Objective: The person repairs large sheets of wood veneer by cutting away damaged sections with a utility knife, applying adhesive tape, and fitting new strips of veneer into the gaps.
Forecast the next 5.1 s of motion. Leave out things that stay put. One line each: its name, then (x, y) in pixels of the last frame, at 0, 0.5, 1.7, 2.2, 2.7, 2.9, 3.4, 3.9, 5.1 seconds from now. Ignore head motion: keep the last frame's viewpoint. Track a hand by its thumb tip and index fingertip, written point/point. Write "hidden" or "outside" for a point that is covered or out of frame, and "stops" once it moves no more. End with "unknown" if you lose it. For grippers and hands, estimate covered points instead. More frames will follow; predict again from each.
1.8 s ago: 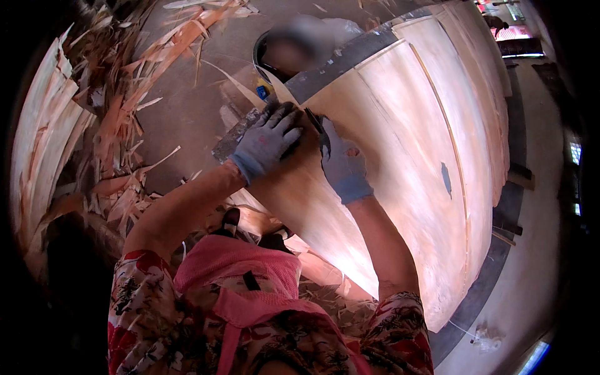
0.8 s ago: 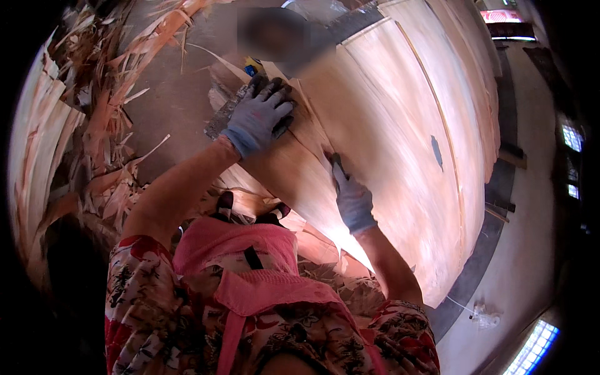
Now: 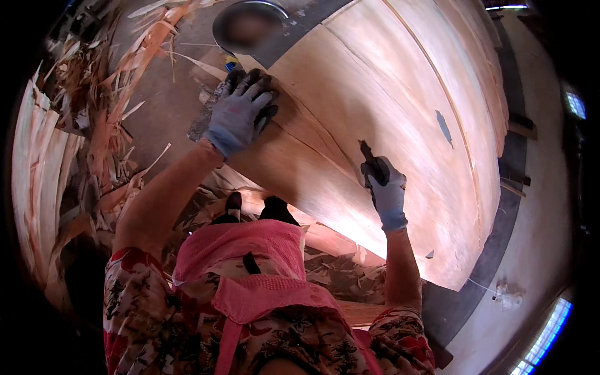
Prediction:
black utility knife: (371, 161) (332, 157) (403, 160) (344, 105) (323, 107) (298, 107) stops
thin pale veneer sliver: hidden hidden (403, 153) (398, 170) stops
left hand: (269, 109)/(271, 93) (269, 111)/(273, 91) (264, 110)/(266, 89) (269, 112)/(271, 87) (266, 112)/(270, 86) (265, 114)/(268, 88) (271, 117)/(270, 90) (270, 119)/(271, 92) (221, 164)/(221, 149)
right hand: (366, 171)/(368, 164) (336, 176)/(339, 151) (391, 161)/(379, 156) (330, 105)/(331, 113) (309, 107)/(312, 114) (313, 102)/(320, 100) (318, 142)/(322, 132) (319, 163)/(322, 151) (327, 159)/(326, 145)

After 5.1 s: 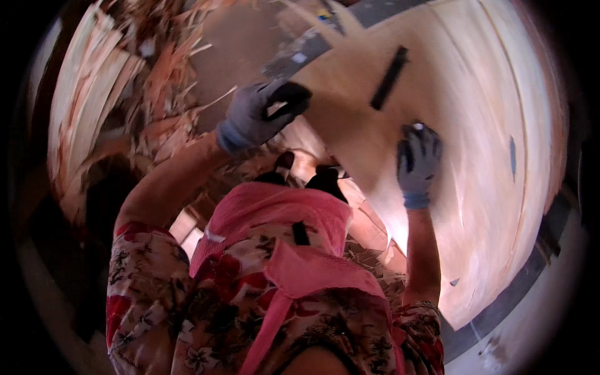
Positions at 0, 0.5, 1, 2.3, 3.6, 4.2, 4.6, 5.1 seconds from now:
white adhesive tape strip: (277, 108) (213, 240) (212, 171) (374, 140) (355, 55) (331, 72) (249, 40) (394, 27)
left hand: (293, 110)/(298, 94) (208, 244)/(220, 227) (200, 181)/(208, 178) (375, 142)/(371, 143) (343, 57)/(347, 64) (306, 84)/(304, 92) (236, 53)/(241, 56) (388, 26)/(384, 37)
right hand: (402, 142)/(405, 127) (408, 139)/(412, 124) (404, 142)/(409, 128) (393, 162)/(392, 132) (377, 74)/(377, 43) (360, 80)/(350, 56) (340, 87)/(334, 65) (443, 59)/(452, 51)

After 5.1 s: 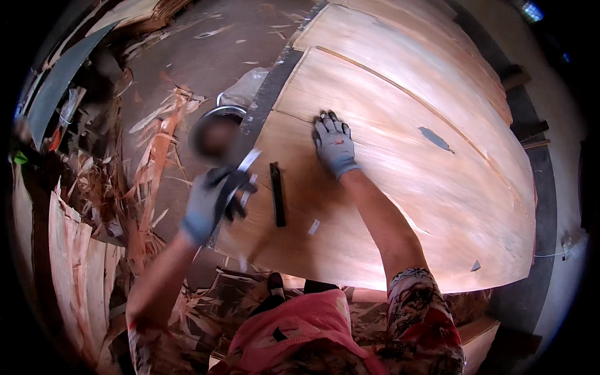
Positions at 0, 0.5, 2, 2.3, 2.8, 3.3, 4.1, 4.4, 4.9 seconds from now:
black utility knife: (277, 194) (277, 194) (277, 194) (277, 194) (277, 194) (277, 194) (345, 203) (347, 191) (347, 195)
white adhesive tape strip: (244, 169) (264, 183) (346, 138) (330, 143) (300, 154) hidden hidden hidden hidden
left hand: (238, 174)/(244, 179) (294, 128)/(294, 135) (338, 142)/(338, 131) (338, 139)/(340, 131) (307, 111)/(307, 115) (201, 305)/(205, 306) (177, 280)/(169, 262) (257, 202)/(247, 167) (271, 198)/(257, 165)
right hand: (315, 133)/(318, 118) (312, 136)/(308, 112) (348, 155)/(355, 136) (344, 156)/(346, 135) (345, 156)/(339, 138) (311, 166)/(314, 145) (340, 190)/(330, 175) (347, 191)/(349, 170) (350, 192)/(352, 177)

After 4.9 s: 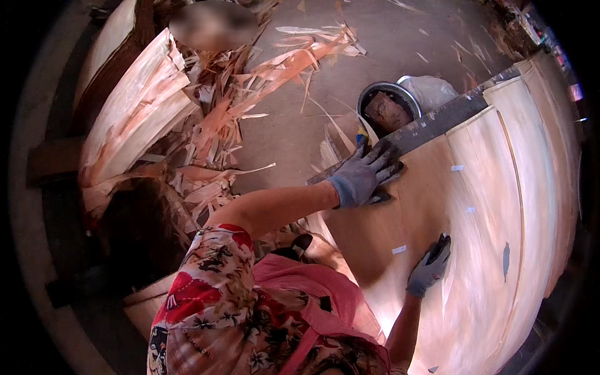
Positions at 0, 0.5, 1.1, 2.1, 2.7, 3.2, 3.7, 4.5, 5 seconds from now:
black utility knife: (438, 248) (438, 259) (369, 216) (342, 208) (275, 237) (238, 250) (237, 250) (259, 271) (300, 267)
left hand: (389, 198)/(401, 165) (383, 195)/(398, 162) (362, 171)/(388, 154) (364, 172)/(388, 158) (337, 129)/(360, 111) (394, 273)/(423, 281) (388, 262)/(419, 269) (400, 316)/(421, 329) (429, 288)/(441, 300)
right hand: (437, 245)/(447, 235) (438, 250)/(449, 241) (363, 216)/(379, 206) (331, 222)/(355, 200) (269, 235)/(284, 237) (238, 250)/(243, 252) (240, 251)/(242, 249) (260, 271)/(262, 271) (302, 264)/(303, 265)

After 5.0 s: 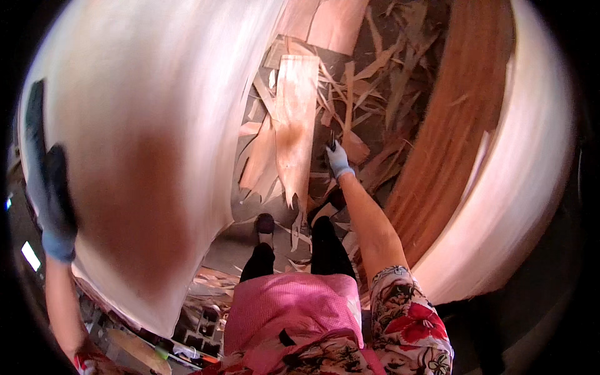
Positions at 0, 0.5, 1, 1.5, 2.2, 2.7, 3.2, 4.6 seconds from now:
black utility knife: (332, 143) (313, 127) (314, 138) (392, 108) hidden hidden hidden hidden
long orange veneer strip: (295, 127) (291, 124) (295, 125) (367, 104) hidden hidden hidden hidden
right hand: (325, 147)/(328, 140) (305, 128)/(309, 126) (305, 139)/(305, 138) (378, 111)/(380, 100) unknown

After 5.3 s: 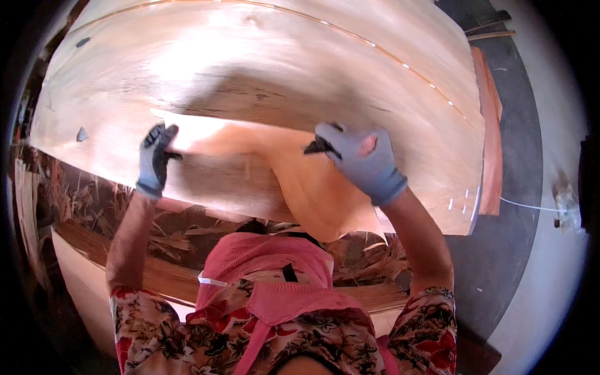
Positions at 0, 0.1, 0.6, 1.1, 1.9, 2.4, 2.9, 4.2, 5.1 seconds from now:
black utility knife: (322, 145) (314, 130) (337, 198) (409, 101) (280, 244) (317, 254) (280, 248) (424, 198) (373, 189)
long orange veneer strip: (281, 155) (268, 146) (253, 172) (261, 71) (278, 130) (296, 134) (312, 138) (311, 163) (283, 180)
left hand: (172, 131)/(175, 128) (159, 120)/(164, 115) (137, 135)/(142, 130) (127, 77)/(132, 67) outside unknown
right hand: (325, 149)/(326, 141) (311, 139)/(312, 131) (329, 205)/(332, 192) (407, 105)/(404, 88) (284, 251)/(280, 231) (313, 255)/(318, 240) (279, 246)/(276, 240) (414, 198)/(415, 178) (369, 191)/(370, 176)

